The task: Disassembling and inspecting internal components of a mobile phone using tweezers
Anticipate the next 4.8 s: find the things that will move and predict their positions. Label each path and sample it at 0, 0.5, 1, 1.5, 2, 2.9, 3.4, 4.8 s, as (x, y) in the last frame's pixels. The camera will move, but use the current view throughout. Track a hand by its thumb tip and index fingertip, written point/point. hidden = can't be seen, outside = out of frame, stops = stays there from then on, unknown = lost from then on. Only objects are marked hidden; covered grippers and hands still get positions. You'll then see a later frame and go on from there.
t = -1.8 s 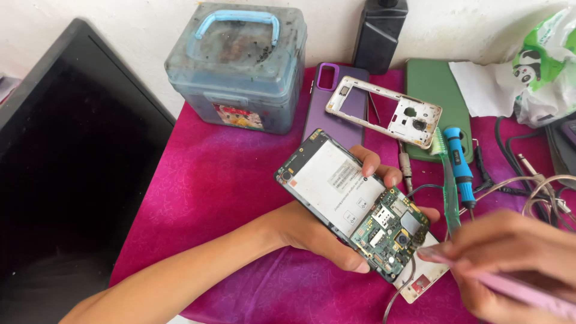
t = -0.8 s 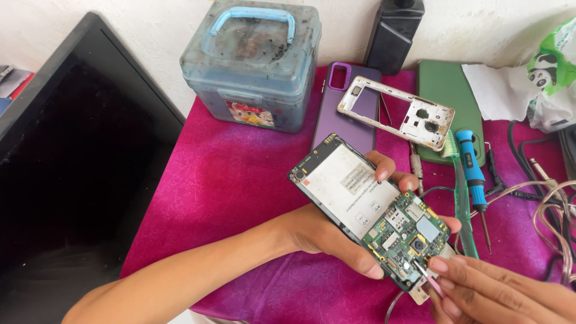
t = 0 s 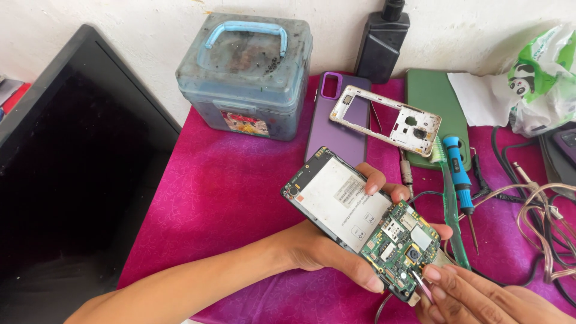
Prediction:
pink tweezers: (428, 293) (431, 291) (429, 290) hidden hidden (465, 307) (479, 298) (487, 300)
left hand: (371, 283)/(374, 200) (380, 285)/(371, 201) (372, 272)/(373, 198) (376, 273)/(378, 201) (375, 272)/(377, 200) (369, 263)/(376, 197) (364, 248)/(370, 189) (363, 266)/(378, 200)
right hand: (451, 311)/(436, 287) (465, 297)/(439, 281) (422, 292)/(429, 278) (418, 295)/(423, 270) (429, 297)/(425, 266) (452, 302)/(436, 261) (442, 272)/(449, 270) (449, 273)/(454, 272)

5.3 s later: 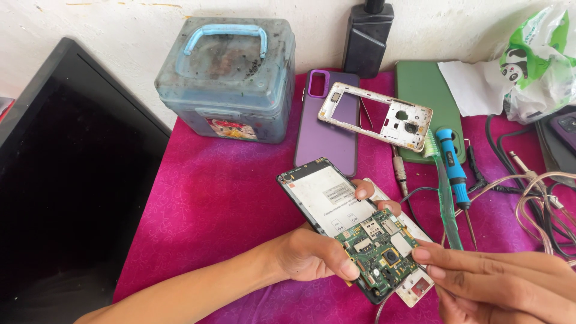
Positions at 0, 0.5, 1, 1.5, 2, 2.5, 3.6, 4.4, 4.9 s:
opened phone with exposed circuit board: (351, 227) (351, 227) (339, 208) (340, 205) (346, 210) stops
pink tweezers: (476, 296) (473, 292) (471, 288) (461, 282) (462, 292) (428, 276) (454, 294) (468, 296) (427, 281)
left hand: (350, 271)/(362, 200) (352, 269)/(359, 200) (354, 247)/(353, 187) (348, 237)/(349, 184) (354, 241)/(355, 187) (358, 241)/(354, 192) (359, 246)/(358, 190) (361, 247)/(357, 190) (363, 251)/(358, 193)
right hand: (428, 287)/(431, 268) (429, 275)/(431, 254) (441, 257)/(437, 246) (429, 269)/(419, 248) (427, 285)/(412, 247) (406, 282)/(413, 252) (409, 273)/(436, 291) (445, 279)/(427, 250) (411, 273)/(409, 253)

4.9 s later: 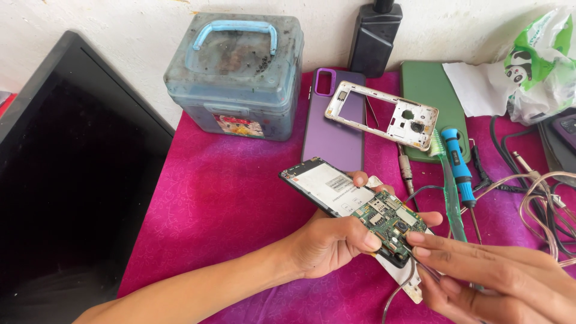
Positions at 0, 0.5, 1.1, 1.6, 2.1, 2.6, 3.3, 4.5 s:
pink tweezers: (437, 275) (439, 273) (433, 283) (463, 287) (460, 293) (458, 292) (448, 277) hidden
left hand: (372, 247)/(368, 189) (378, 244)/(370, 189) (373, 250)/(370, 191) (380, 238)/(364, 195) (374, 244)/(364, 187) (376, 245)/(368, 187) (384, 245)/(358, 188) (384, 245)/(356, 187)
right hand: (421, 268)/(420, 248) (421, 266)/(427, 256) (411, 279)/(419, 256) (428, 266)/(433, 256) (426, 266)/(429, 255) (429, 268)/(429, 253) (436, 268)/(428, 236) (429, 261)/(432, 243)

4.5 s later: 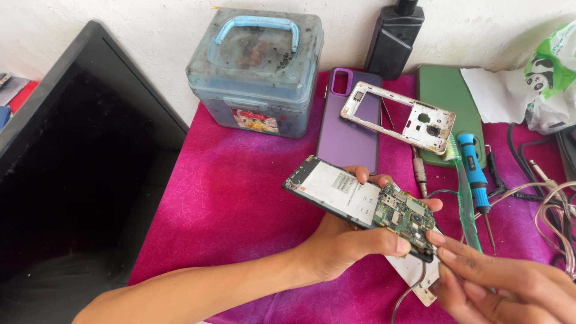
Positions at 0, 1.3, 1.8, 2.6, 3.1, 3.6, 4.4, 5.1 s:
opened phone with exposed circuit board: (364, 205) (382, 201) (381, 210) (369, 201) (373, 208) (397, 266) (420, 280) (426, 282)
pink tweezers: hidden (512, 268) (518, 278) (525, 252) (529, 260) (516, 285) (506, 294) (503, 303)
left hand: (398, 245)/(371, 186) (408, 248)/(373, 182) (420, 257)/(370, 188) (415, 239)/(393, 174) (417, 252)/(405, 191) (393, 256)/(381, 227) (410, 259)/(399, 244) (422, 270)/(421, 269)
right hand: (442, 264)/(447, 245) (480, 241)/(471, 227) (489, 259)/(489, 251) (529, 259)/(484, 232) (509, 267)/(522, 247) (437, 301)/(436, 208) (444, 267)/(428, 224) (439, 278)/(427, 227)

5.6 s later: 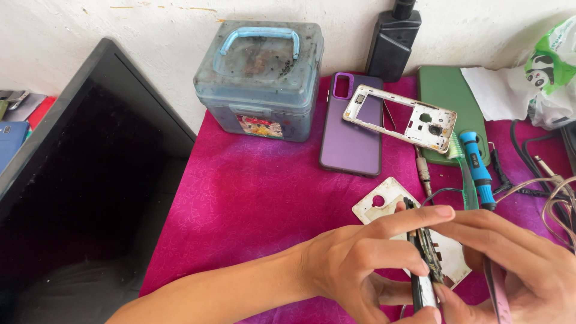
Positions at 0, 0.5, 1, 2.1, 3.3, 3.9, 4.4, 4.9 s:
opened phone with exposed circuit board: (424, 272) (430, 272) (433, 271) (409, 265) (407, 264) (407, 265) (405, 262) (413, 267)
pink tweezers: (498, 290) (490, 297) (491, 300) (476, 305) (463, 296) (462, 300) (505, 285) (525, 296)
left hand: (436, 303)/(415, 261) outside/(430, 296) outside/(439, 290) (394, 215)/(432, 181) (393, 206)/(439, 183) (395, 208)/(437, 184) (391, 205)/(438, 181) (389, 208)/(449, 189)
right hand: (432, 270)/(432, 228) (423, 287)/(436, 223) (436, 270)/(434, 221) (436, 255)/(446, 218) (431, 254)/(442, 208) (432, 259)/(442, 206) (419, 266)/(441, 203) (427, 271)/(471, 218)

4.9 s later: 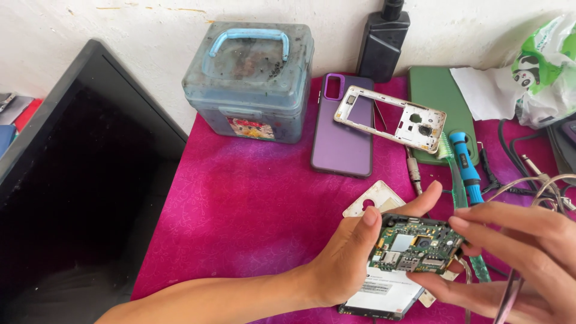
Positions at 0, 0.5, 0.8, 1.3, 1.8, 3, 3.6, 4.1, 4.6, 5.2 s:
opened phone with exposed circuit board: (401, 268) (401, 270) (401, 271) (397, 267) (395, 266) (395, 266) (393, 265) (392, 263) stops
pink tweezers: (510, 295) (513, 306) (508, 312) (504, 310) (529, 261) (458, 248) (448, 240) (447, 235) (441, 233) (441, 236)
left hand: (376, 210)/(437, 189) (377, 213)/(437, 194) (377, 215)/(438, 196) (375, 209)/(434, 188) (367, 210)/(429, 179) (372, 207)/(430, 187) (372, 203)/(434, 189) (370, 199)/(427, 184) (374, 198)/(440, 204) (374, 199)/(441, 207)
right hand: (416, 271)/(458, 218) (406, 272)/(463, 229) (404, 274)/(468, 228) (414, 281)/(463, 232) (512, 263)/(518, 256) (511, 307)/(465, 264) (484, 291)/(460, 256) (475, 298)/(460, 236) (449, 259)/(441, 254) (462, 258)/(443, 262)

